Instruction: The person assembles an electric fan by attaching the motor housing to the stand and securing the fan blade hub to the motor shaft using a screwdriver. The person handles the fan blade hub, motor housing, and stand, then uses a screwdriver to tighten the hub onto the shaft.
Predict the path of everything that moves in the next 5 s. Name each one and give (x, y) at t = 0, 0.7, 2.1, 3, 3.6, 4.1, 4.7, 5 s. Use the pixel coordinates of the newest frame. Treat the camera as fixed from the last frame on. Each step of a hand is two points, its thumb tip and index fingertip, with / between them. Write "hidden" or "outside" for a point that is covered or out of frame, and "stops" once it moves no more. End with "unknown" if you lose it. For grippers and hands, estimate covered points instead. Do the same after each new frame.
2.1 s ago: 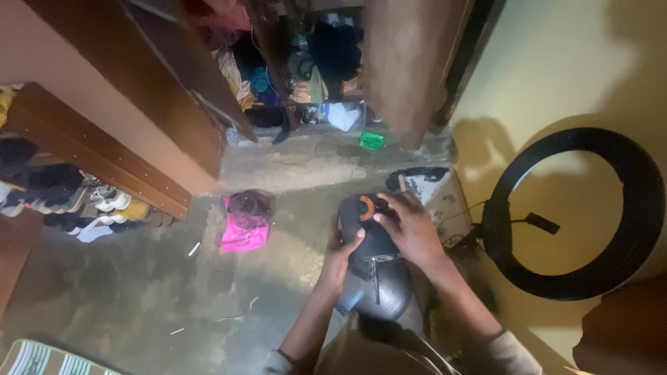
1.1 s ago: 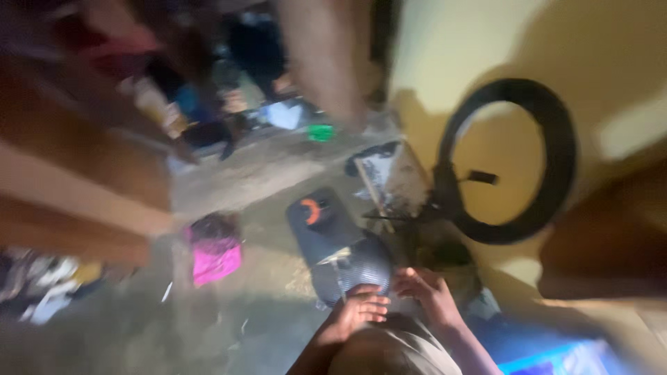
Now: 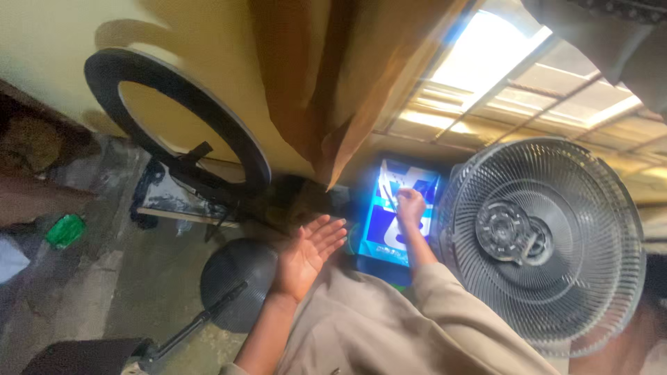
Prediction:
black fan motor housing on stand: (83, 359) (83, 359) outside outside outside outside outside outside
left hand: (300, 229)/(327, 218) (253, 277)/(280, 254) outside outside outside outside outside outside
right hand: (399, 194)/(398, 189) (421, 197)/(423, 196) outside outside outside outside outside outside

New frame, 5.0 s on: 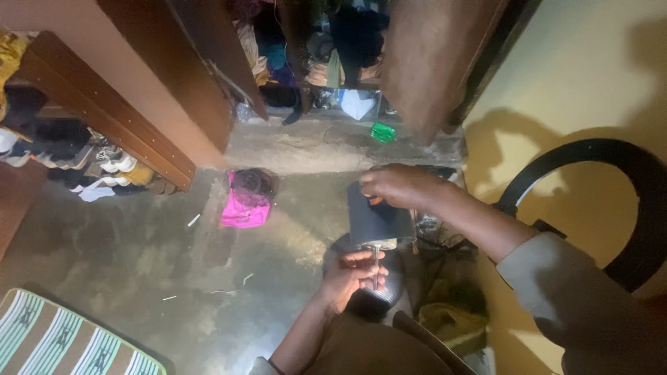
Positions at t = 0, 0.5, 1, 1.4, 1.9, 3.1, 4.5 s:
left hand: (377, 268)/(381, 257) (376, 270)/(381, 259) (376, 269)/(381, 257) (378, 271)/(382, 260) (370, 265)/(380, 266) (377, 270)/(384, 270) (373, 266)/(379, 267)
right hand: (381, 196)/(366, 199) (381, 189)/(372, 193) (372, 198)/(372, 183) (369, 186)/(383, 191) (372, 200)/(365, 187) (379, 202)/(373, 187) (368, 198)/(374, 184)

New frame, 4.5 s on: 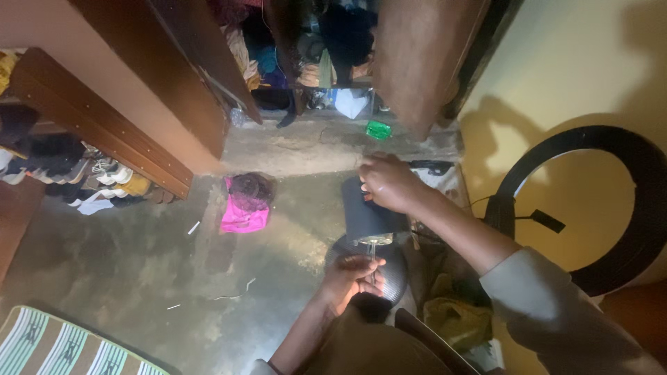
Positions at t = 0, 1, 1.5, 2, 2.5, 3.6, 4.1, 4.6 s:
right hand: (364, 196)/(370, 181) (355, 182)/(374, 177) (360, 191)/(372, 193) (366, 193)/(380, 187) (371, 200)/(369, 180) (368, 192)/(380, 187) (372, 199)/(371, 185) (378, 201)/(365, 186)

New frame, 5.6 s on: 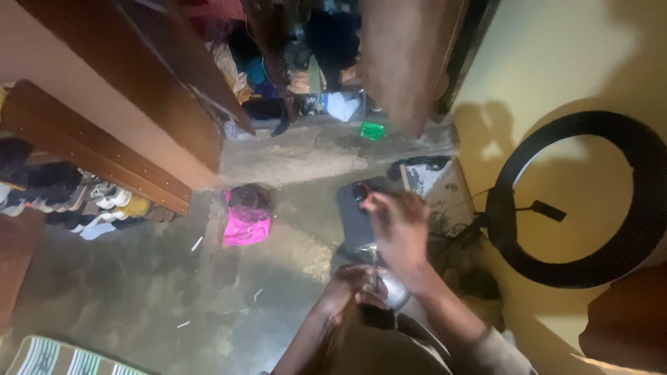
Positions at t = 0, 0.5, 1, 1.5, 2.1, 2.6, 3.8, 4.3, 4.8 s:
left hand: (372, 269)/(384, 272) (373, 264)/(373, 273) (356, 262)/(377, 270) (337, 262)/(379, 263) (343, 263)/(380, 263) stops
right hand: (374, 207)/(376, 199) (383, 292)/(378, 291) (385, 281)/(371, 283) (379, 283)/(370, 291) (377, 280)/(372, 293) (386, 279)/(372, 289) (386, 278)/(370, 287) (382, 279)/(371, 285) (378, 278)/(372, 282)

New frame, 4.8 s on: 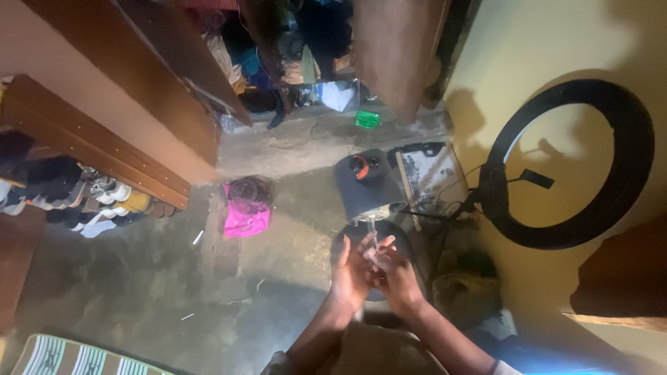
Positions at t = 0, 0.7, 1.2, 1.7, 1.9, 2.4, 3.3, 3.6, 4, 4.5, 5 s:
left hand: (341, 237)/(373, 234) (348, 241)/(370, 238) (345, 218)/(329, 207) (357, 212)/(345, 200) (354, 211)/(344, 200) (350, 216)/(351, 212) (348, 172)/(334, 155) (370, 162)/(368, 164) (358, 168)/(357, 165) (354, 161)/(354, 161) (353, 159)/(345, 150)
right hand: (375, 251)/(369, 255) (371, 252)/(369, 256) (418, 205)/(418, 192) (406, 197)/(402, 186) (403, 200)/(401, 188) (405, 208)/(403, 192) (409, 200)/(403, 191) (409, 206)/(405, 193) (414, 192)/(411, 183) (398, 164)/(395, 153) (386, 157)/(391, 147)

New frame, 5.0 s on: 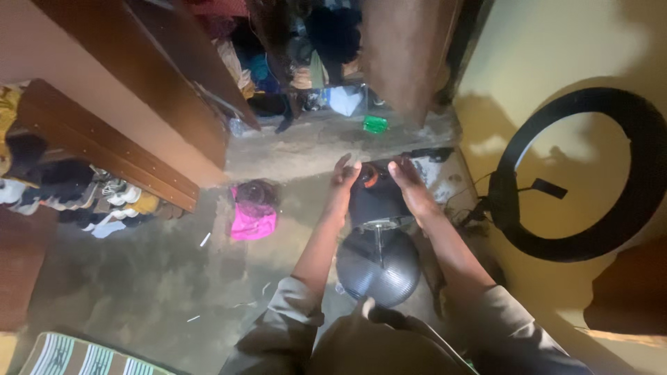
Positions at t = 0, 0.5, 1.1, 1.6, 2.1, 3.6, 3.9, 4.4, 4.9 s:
left hand: (358, 167)/(350, 158) (359, 169)/(357, 165) (368, 177)/(366, 171) (367, 176)/(373, 174) (370, 180)/(366, 175) (367, 200)/(352, 179) (367, 200)/(353, 176) (367, 201)/(345, 175) (369, 203)/(346, 179)
right hand: (391, 167)/(397, 156) (379, 168)/(385, 159) (384, 172)/(390, 163) (386, 172)/(391, 160) (386, 173)/(392, 163) (391, 173)/(404, 155) (379, 172)/(382, 161) (377, 175)/(378, 171) (383, 174)/(379, 175)

